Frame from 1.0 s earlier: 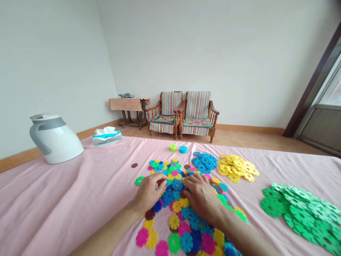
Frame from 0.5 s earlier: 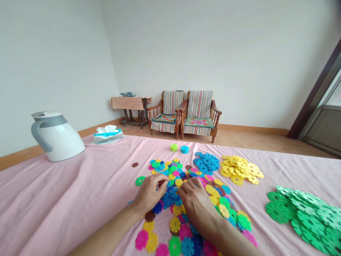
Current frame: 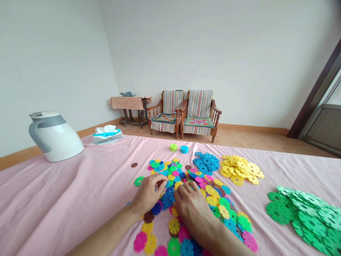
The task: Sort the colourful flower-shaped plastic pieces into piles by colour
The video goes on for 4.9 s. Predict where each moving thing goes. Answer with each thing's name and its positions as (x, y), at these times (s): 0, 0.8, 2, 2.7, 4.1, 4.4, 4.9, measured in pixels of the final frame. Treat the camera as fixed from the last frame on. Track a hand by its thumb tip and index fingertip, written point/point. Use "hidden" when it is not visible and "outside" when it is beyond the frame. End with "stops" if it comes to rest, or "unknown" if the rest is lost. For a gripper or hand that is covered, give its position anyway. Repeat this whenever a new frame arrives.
right hand: (176, 201)/(178, 202) (183, 189)/(181, 194) (207, 182)/(201, 185) (209, 179)/(199, 180) (220, 167)/(220, 162) (223, 165)/(222, 162) (226, 163)/(224, 157)

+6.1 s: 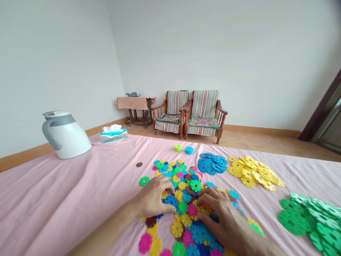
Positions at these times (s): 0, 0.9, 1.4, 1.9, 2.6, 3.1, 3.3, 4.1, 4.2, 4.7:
blue flower piece: hidden hidden (188, 205) (214, 164) hidden hidden hidden hidden hidden hidden
blue flower piece: (170, 203) (170, 203) (170, 203) (170, 203) (168, 204) (177, 194) (202, 169) hidden hidden hidden
left hand: (174, 211)/(173, 197) (172, 194)/(171, 202) (187, 202)/(186, 205) (167, 175)/(167, 184) (164, 171)/(163, 179) (164, 171)/(163, 180) (164, 172)/(164, 179) (165, 173)/(165, 179) (165, 173)/(165, 180) (168, 176)/(170, 182)
right hand: (200, 212)/(198, 211) (200, 208)/(195, 206) (193, 206)/(192, 210) (217, 163)/(216, 165) (167, 212)/(167, 202) (183, 191)/(181, 190) (204, 170)/(204, 170) (185, 197)/(178, 186) (183, 206)/(172, 196) (217, 215)/(209, 210)

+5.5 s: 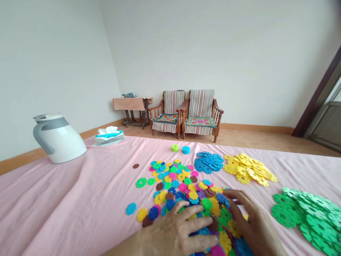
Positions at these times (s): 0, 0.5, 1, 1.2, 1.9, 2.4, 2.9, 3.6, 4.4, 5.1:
pile of mixed-colour flower pieces: (188, 206) (188, 210) (188, 208) (188, 207) (189, 208) (189, 210) (187, 211) (187, 213) (193, 214) (198, 213)
left hand: outside/(216, 242) (177, 203)/(181, 204) (196, 252)/(205, 218) (199, 250)/(203, 222) (190, 223)/(195, 200) (180, 206)/(187, 203) (165, 196)/(177, 196) (173, 194)/(179, 195) (169, 186)/(175, 186) (187, 232)/(196, 224)
right hand: (229, 202)/(223, 195) (211, 223)/(205, 201) (223, 211)/(215, 201) (219, 214)/(213, 209) (198, 238)/(190, 211) (215, 218)/(213, 214) (200, 199)/(193, 185) (217, 223)/(215, 220) (237, 217)/(224, 210) (236, 222)/(231, 228)

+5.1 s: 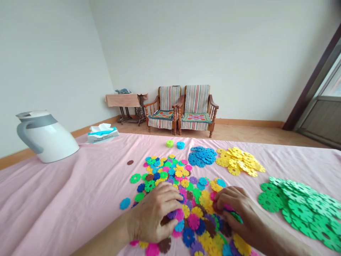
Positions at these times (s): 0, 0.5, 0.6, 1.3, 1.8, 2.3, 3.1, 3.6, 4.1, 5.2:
pile of mixed-colour flower pieces: (188, 205) (185, 205) (184, 206) (177, 206) (182, 206) stops
green flower piece: (135, 178) (135, 178) (135, 178) (135, 179) (135, 179) (134, 181) (193, 211) hidden hidden hidden
left hand: (178, 222)/(187, 214) (165, 185)/(171, 185) (160, 177)/(165, 176) (142, 160)/(149, 164) (137, 183)/(135, 177) (137, 186)/(132, 179) (185, 211)/(186, 205) (160, 172)/(160, 174) (153, 167)/(153, 167) (150, 191)/(148, 188)
right hand: (224, 211)/(220, 216) (212, 222)/(200, 206) (208, 233)/(194, 215) (219, 201)/(213, 196) (219, 198)/(215, 196) (219, 199)/(214, 198) (202, 212)/(203, 219) unknown

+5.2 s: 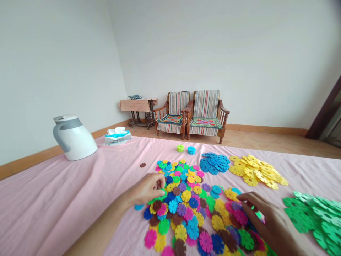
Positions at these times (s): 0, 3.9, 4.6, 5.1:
left hand: (164, 194)/(162, 190) (183, 188)/(185, 189) (196, 235)/(204, 221) (179, 203)/(189, 208)

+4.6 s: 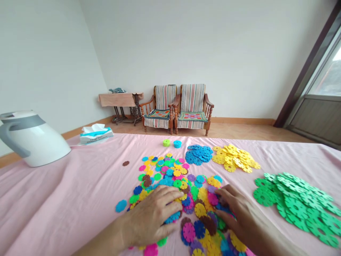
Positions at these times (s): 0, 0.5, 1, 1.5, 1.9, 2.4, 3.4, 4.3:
pile of mixed-colour flower pieces: (184, 205) (182, 205) (178, 205) (178, 204) (179, 206) (179, 205) (178, 206) (176, 208)
left hand: (179, 229)/(187, 213) (163, 199)/(172, 203) (167, 195)/(174, 189) (173, 201)/(180, 195) (160, 171)/(174, 166) (158, 177)/(173, 177) (169, 166)/(180, 166) (151, 161)/(161, 157)
right hand: (221, 211)/(214, 195) (214, 203)/(208, 199) (209, 212)/(204, 207) (212, 202)/(209, 195) (217, 197)/(213, 193) (215, 197)/(211, 196) (214, 197)/(211, 198) (214, 199)/(211, 198)

